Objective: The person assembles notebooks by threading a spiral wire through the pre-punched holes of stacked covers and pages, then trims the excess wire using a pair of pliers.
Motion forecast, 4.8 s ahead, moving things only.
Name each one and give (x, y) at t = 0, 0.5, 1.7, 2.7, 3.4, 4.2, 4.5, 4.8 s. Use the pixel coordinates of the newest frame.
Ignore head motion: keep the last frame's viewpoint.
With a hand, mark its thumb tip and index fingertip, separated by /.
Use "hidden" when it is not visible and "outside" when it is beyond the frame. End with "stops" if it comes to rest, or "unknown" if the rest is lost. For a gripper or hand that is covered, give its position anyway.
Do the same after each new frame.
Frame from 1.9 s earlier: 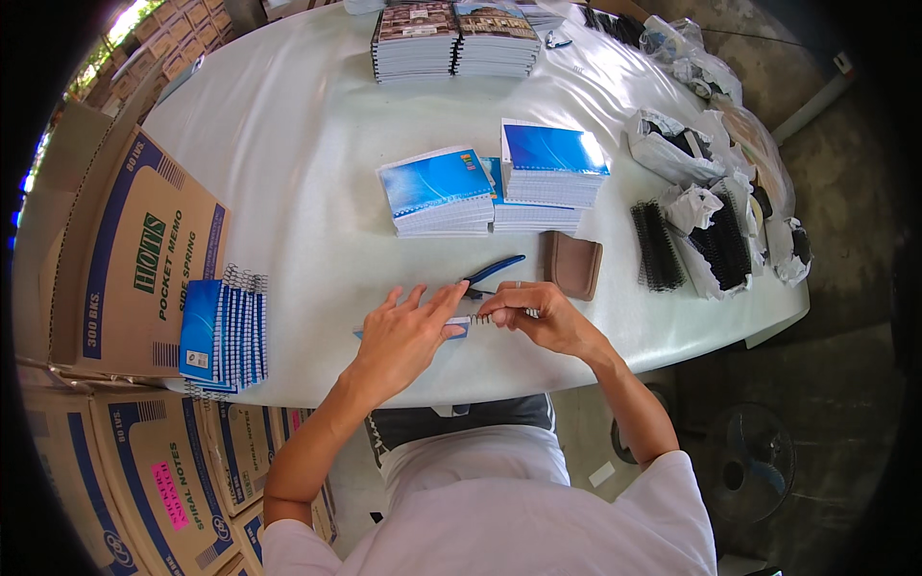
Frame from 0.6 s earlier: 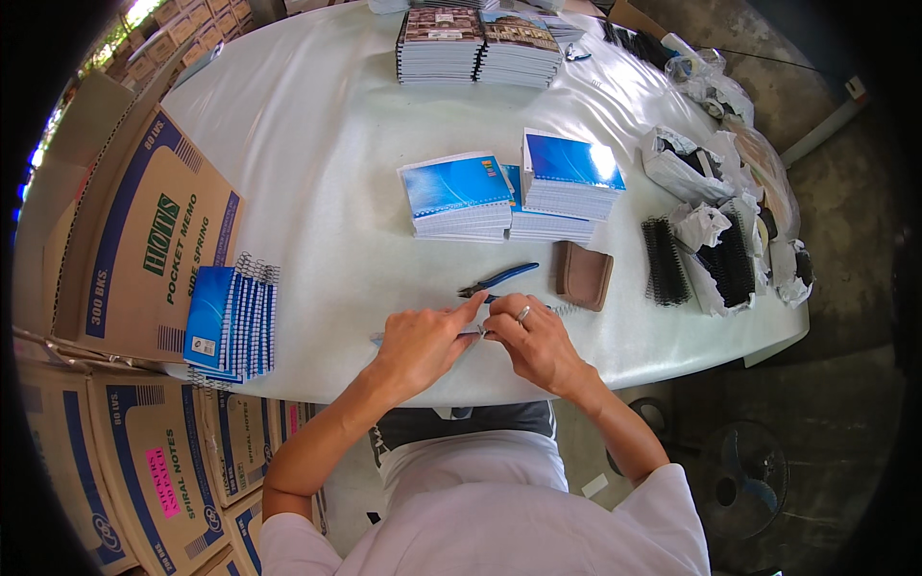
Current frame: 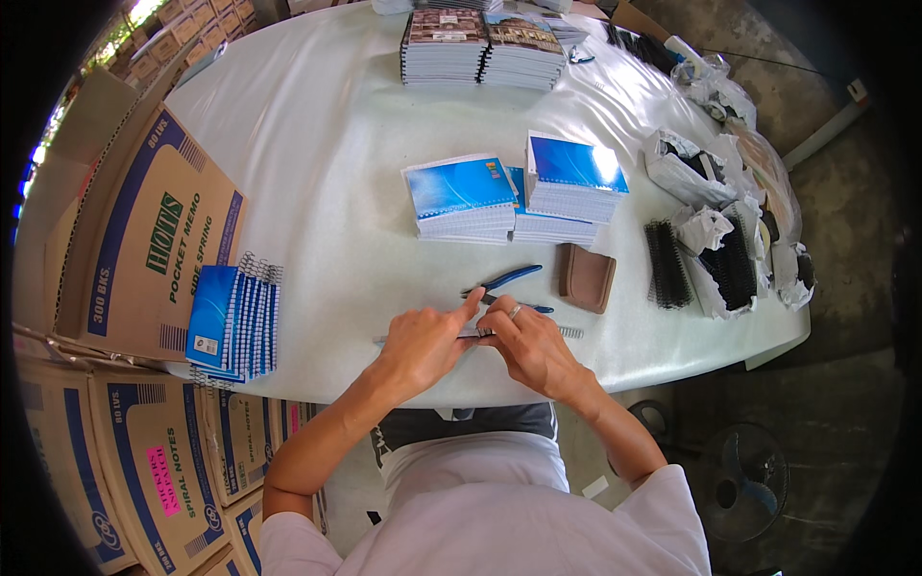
blue-handled pliers: (501, 289) (501, 289) (501, 289) (501, 289) (501, 289) (460, 319) (422, 342) (424, 332)
brown leather pad: (586, 278) (586, 278) (474, 312) (440, 319) (408, 310) (602, 286) stops
blue pocket notebook: (431, 338) (433, 339) (433, 341) (433, 334) (438, 332) (385, 289) (387, 288) (356, 285)
black spiral wire: (527, 331) (524, 339) (509, 346) (481, 333) (458, 330) (406, 289) (408, 283) (383, 282)
left hand: (468, 343)/(478, 288) (469, 339)/(481, 293) (458, 357)/(454, 270) (433, 337)/(376, 263) (427, 335)/(363, 264) (408, 324)/(384, 279) (393, 330)/(380, 275) (366, 328)/(350, 273)
right hand: (486, 342)/(483, 325) (482, 343)/(485, 328) (488, 336)/(468, 315) (457, 321)/(443, 311) (422, 322)/(417, 305) (475, 340)/(458, 308) (438, 356)/(416, 329) (436, 337)/(418, 317)

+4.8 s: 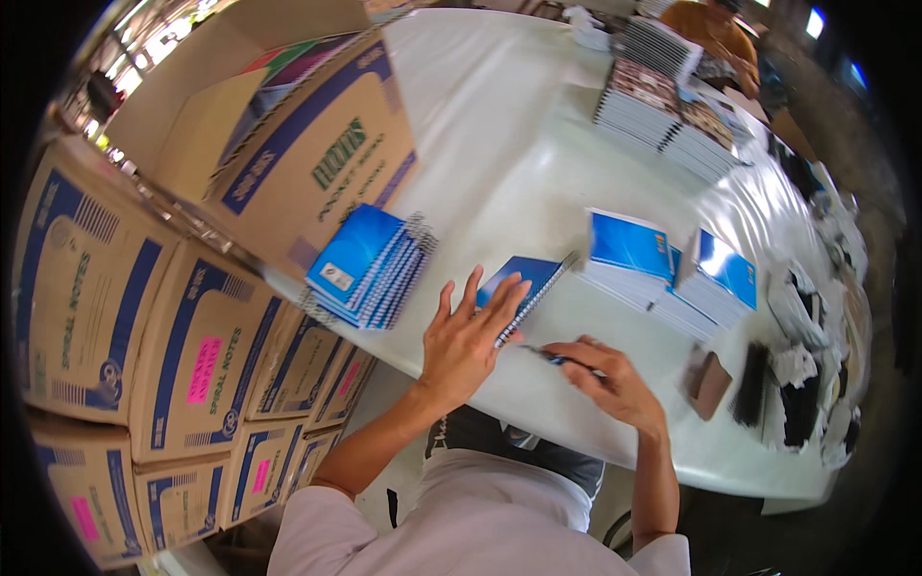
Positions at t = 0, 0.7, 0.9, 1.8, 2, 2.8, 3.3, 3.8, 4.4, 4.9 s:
blue-handled pliers: (559, 360) (594, 324) stops
blue pocket notebook: (516, 292) (356, 241) (359, 243) (352, 252) stops
stack of unbound blue notebooks: (630, 256) (630, 256) (630, 256) (630, 256) (624, 258) (605, 255) stops
black spiral wire: (534, 300) (384, 249) (385, 255) (378, 262) stops
left hand: (500, 333)/(517, 280) (334, 287)/(341, 255) (349, 298)/(356, 270) (461, 318)/(493, 297) (521, 323)/(534, 284) (563, 225)/(573, 249) (626, 229)/(615, 233) (543, 217)/(539, 178) (510, 267)/(507, 226) (534, 274)/(533, 240)
right hand: (563, 369)/(554, 344) (405, 286)/(378, 269) (486, 275)/(464, 261) (606, 267)/(590, 249) (604, 267)/(589, 245) (600, 203)/(612, 239) (602, 275)/(580, 277) (587, 293)/(570, 273) (592, 285)/(575, 273) (595, 281)/(580, 267)

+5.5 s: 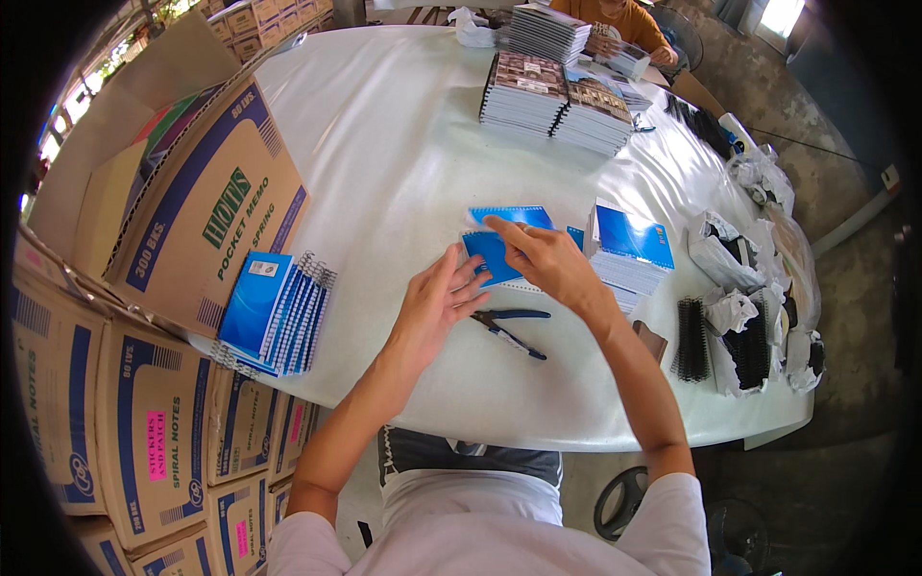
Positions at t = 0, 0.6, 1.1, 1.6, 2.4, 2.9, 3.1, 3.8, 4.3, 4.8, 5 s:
blue pocket notebook: (497, 255) (496, 357) (489, 366) (491, 374) (496, 363) (492, 366) (490, 365) stops
left hand: (454, 250)/(475, 251) (473, 355)/(456, 289) (483, 372)/(427, 294) (520, 397)/(541, 356) (525, 383)/(542, 347) (524, 381)/(543, 341) (522, 380)/(544, 339) (524, 381)/(537, 340) (523, 381)/(544, 350) (518, 381)/(538, 353) (515, 379)/(532, 351)
right hand: (506, 260)/(490, 230) (517, 374)/(532, 346) (510, 382)/(520, 371) (680, 310)/(686, 311) (561, 384)/(556, 366) (563, 380)/(554, 366) (562, 377)/(551, 364) (553, 387)/(551, 368) (547, 388)/(549, 371) (545, 383)/(543, 363) (539, 383)/(543, 363)

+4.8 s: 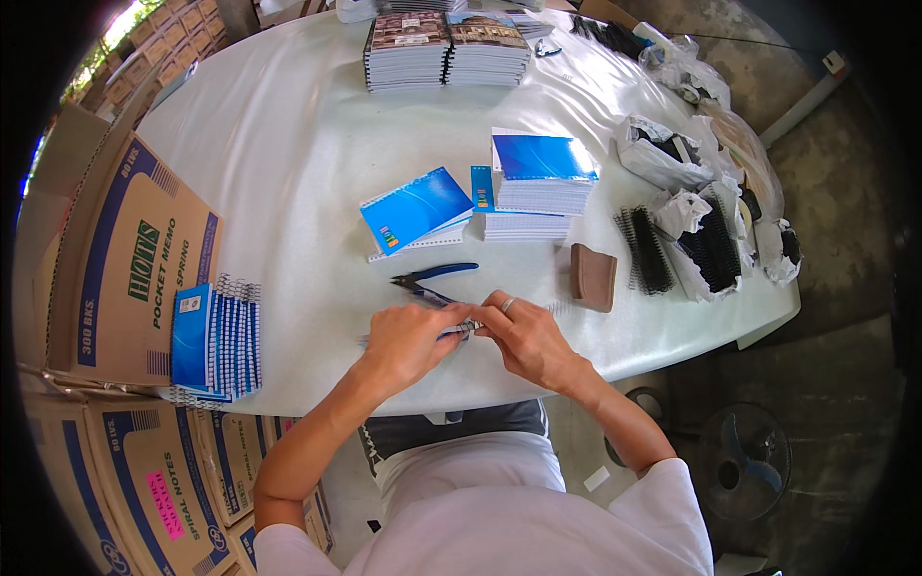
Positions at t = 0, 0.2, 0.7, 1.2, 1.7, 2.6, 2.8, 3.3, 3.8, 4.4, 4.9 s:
blue-handled pliers: (431, 282) (431, 282) (431, 282) (431, 282) (431, 282) (431, 282) (431, 282) (431, 282) (431, 282) (437, 287) (431, 344)
brown leather pad: (592, 276) (592, 276) (592, 276) (559, 283) (468, 337) (428, 326) (422, 323) (391, 312) (502, 284) (513, 308) (513, 308)
blue pocket notebook: (421, 336) (419, 335) (416, 341) (426, 352) (422, 349) (427, 336) (430, 334) (443, 338) (429, 333) (347, 310) (378, 362)
black spiral wire: (513, 317) (513, 324) (511, 340) (513, 341) (503, 351) (480, 344) (482, 341) (460, 336) (431, 314) (372, 310) (404, 377)
left hand: (456, 340)/(470, 306) (453, 339)/(464, 305) (452, 330)/(466, 285) (453, 364)/(472, 301) (451, 361)/(446, 274) (434, 345)/(374, 257) (434, 344)/(376, 259) (427, 340)/(353, 262) (406, 336)/(401, 297) (373, 359)/(327, 311) (393, 408)/(381, 375)
right hand: (484, 335)/(472, 315) (476, 337)/(472, 315) (469, 341)/(476, 328) (574, 316)/(553, 277) (515, 345)/(478, 330) (456, 324)/(443, 315) (455, 324)/(440, 313) (436, 323)/(425, 309) (531, 306)/(531, 278) (441, 309)/(419, 277) (432, 367)/(415, 332)

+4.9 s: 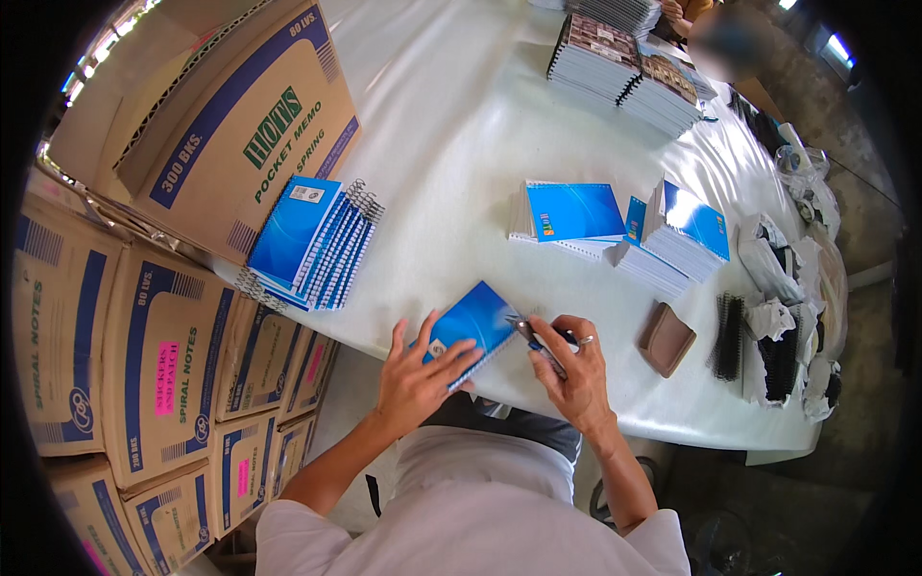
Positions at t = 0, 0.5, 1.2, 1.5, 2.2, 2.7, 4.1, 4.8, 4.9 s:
blue-handled pliers: (539, 340) (515, 359) (576, 312) stops
blue pocket notebook: (468, 333) (493, 294) (304, 210) (300, 223) (292, 230) stops
black spiral wire: (486, 357) (505, 292) (329, 214) (327, 230) stops
left hand: (466, 383)/(473, 347) (485, 330)/(492, 274) (305, 284)/(307, 218) (345, 274)/(326, 196) (453, 296)/(488, 269) (471, 303)/(503, 279) (549, 355)/(579, 309) (557, 340)/(579, 300) (557, 340)/(579, 301)
right hand: (530, 361)/(533, 322) (505, 379)/(505, 341) (570, 322)/(570, 300) (579, 253)/(552, 228) (554, 244)/(529, 223) (554, 244)/(530, 220) (678, 317)/(685, 309) (644, 336)/(646, 319) (628, 343)/(629, 326)

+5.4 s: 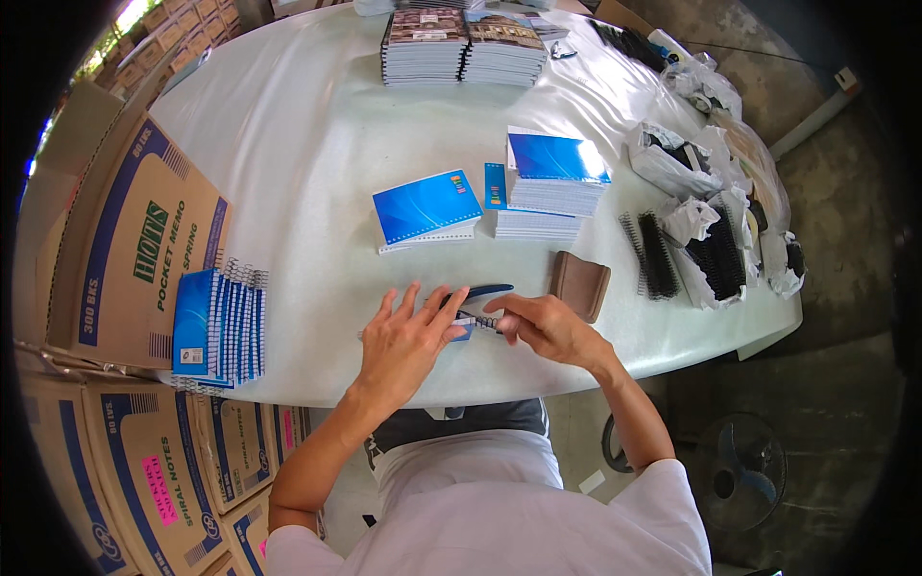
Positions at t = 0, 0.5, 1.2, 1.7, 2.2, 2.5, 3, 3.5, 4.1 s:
brown leather pad: (579, 287) (579, 287) (484, 321) (478, 323) (456, 318) (454, 310) (438, 319) (406, 310) (588, 282)
blue pocket notebook: (418, 331) (419, 335) (423, 342) (426, 337) (429, 342) (429, 332) (435, 337) (437, 335) (358, 307)
black spiral wire: (507, 328) (522, 330) (528, 341) (493, 335) (484, 336) (487, 333) (466, 341) (445, 336) (364, 298)
left hand: (458, 334)/(465, 286) (469, 343)/(475, 305) (448, 357)/(447, 281) (439, 348)/(433, 270) (433, 345)/(372, 260) (432, 339)/(365, 258) (428, 338)/(376, 261) (420, 332)/(358, 261) (360, 331)/(349, 289)
right hand: (503, 329)/(491, 313) (489, 341)/(488, 325) (513, 336)/(487, 327) (499, 321)/(474, 317) (479, 321)/(465, 313) (470, 322)/(450, 311) (458, 317)/(439, 310) (430, 326)/(421, 306) (496, 321)/(488, 283)

